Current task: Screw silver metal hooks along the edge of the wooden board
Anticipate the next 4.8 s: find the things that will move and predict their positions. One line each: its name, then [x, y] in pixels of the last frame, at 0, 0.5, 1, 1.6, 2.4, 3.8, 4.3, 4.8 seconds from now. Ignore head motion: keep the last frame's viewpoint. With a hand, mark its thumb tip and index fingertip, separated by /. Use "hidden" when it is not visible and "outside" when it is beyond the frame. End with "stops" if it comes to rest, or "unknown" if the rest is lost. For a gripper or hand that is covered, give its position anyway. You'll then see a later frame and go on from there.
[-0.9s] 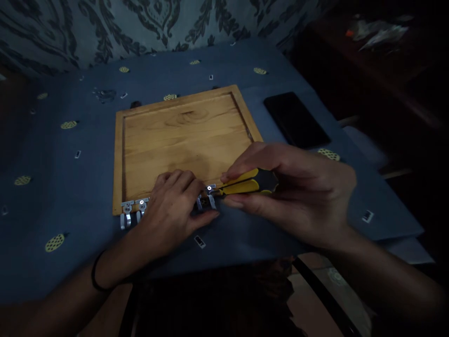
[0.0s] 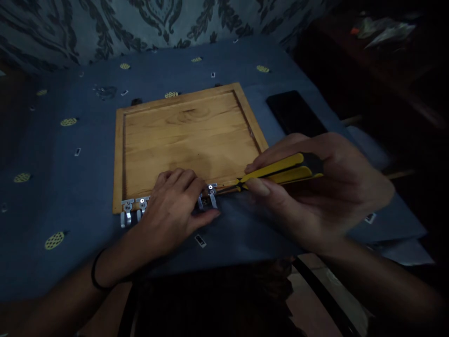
yellow and black screwdriver: [277, 171] [260, 173] [253, 181] [251, 186] [304, 166] [258, 175] [254, 181] [302, 171]
right hand: [230, 183]/[270, 182] [222, 186]/[252, 181] [229, 202]/[220, 186] [221, 201]/[234, 185] [250, 169]/[253, 171] [228, 193]/[226, 183] [218, 195]/[236, 195] [242, 177]/[246, 180]

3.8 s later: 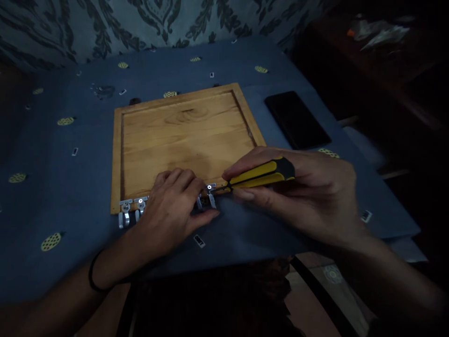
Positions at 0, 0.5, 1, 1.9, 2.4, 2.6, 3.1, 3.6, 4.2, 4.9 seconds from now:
yellow and black screwdriver: [257, 175] [253, 181] [302, 171] [255, 171] [249, 177] [247, 176] [243, 171] [245, 170] [265, 173] [242, 163]
right hand: [227, 193]/[226, 183] [218, 195]/[236, 195] [241, 177]/[245, 180] [223, 183]/[231, 182] [210, 193]/[234, 190] [216, 190]/[223, 173] [220, 188]/[225, 179] [213, 187]/[236, 182] [230, 183]/[243, 177] [216, 179]/[221, 159]

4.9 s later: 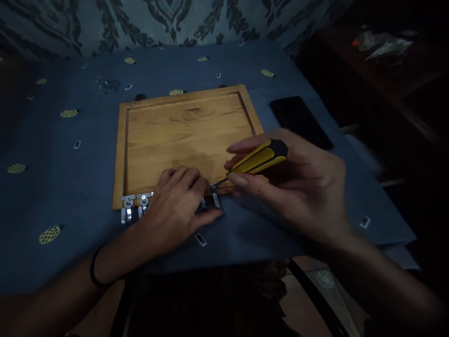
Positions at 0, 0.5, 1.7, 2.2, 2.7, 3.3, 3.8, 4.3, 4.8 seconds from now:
yellow and black screwdriver: [255, 162] [256, 170] [264, 166] [256, 174] [255, 172] [253, 173] [273, 167] [256, 170] [253, 177]
right hand: [227, 177]/[233, 158] [224, 184]/[239, 180] [229, 177]/[246, 179] [229, 190]/[222, 173] [221, 184]/[239, 183] [221, 188]/[237, 185] [243, 171]/[251, 169] [223, 181]/[243, 180] [216, 179]/[241, 187]

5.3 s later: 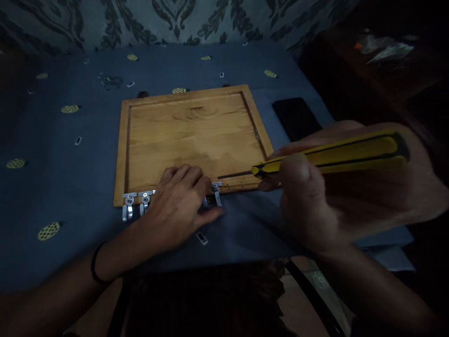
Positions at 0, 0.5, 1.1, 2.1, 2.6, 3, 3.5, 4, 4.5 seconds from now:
yellow and black screwdriver: [324, 158] [279, 168] [264, 171] [326, 149] [270, 167] [259, 171] [255, 173] [272, 174] [289, 175]
right hand: [261, 157]/[274, 165] [244, 172]/[261, 174] [228, 175]/[251, 182] [276, 154]/[276, 160] [239, 173]/[249, 171] [225, 177]/[245, 181] [219, 175]/[241, 182] unknown

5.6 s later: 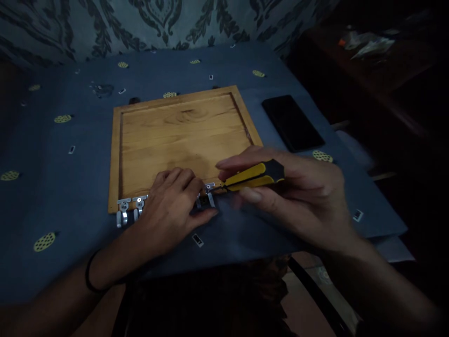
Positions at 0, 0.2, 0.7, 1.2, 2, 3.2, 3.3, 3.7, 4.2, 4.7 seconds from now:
yellow and black screwdriver: [250, 178] [249, 178] [249, 176] [287, 175] [255, 164] [258, 168] [262, 167] [273, 177] [252, 177] [245, 177]
right hand: [229, 189]/[220, 172] [221, 193]/[230, 183] [216, 192]/[239, 182] [240, 179]/[245, 169] [231, 161]/[232, 166] [232, 170]/[235, 170] [236, 173]/[239, 170] [245, 179]/[243, 175] [230, 187]/[229, 165] [223, 191]/[218, 169]

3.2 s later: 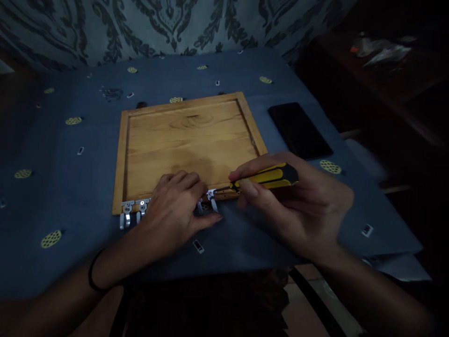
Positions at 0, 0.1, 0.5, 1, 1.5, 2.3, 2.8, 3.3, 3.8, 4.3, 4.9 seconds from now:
yellow and black screwdriver: [262, 180] [265, 180] [276, 191] [255, 190] [248, 190] [269, 187] [282, 185] [266, 188] [265, 195] [255, 202] [304, 198]
right hand: [235, 180]/[238, 181] [239, 183]/[242, 181] [248, 190]/[246, 187] [232, 197]/[232, 176] [225, 201]/[221, 180] unknown

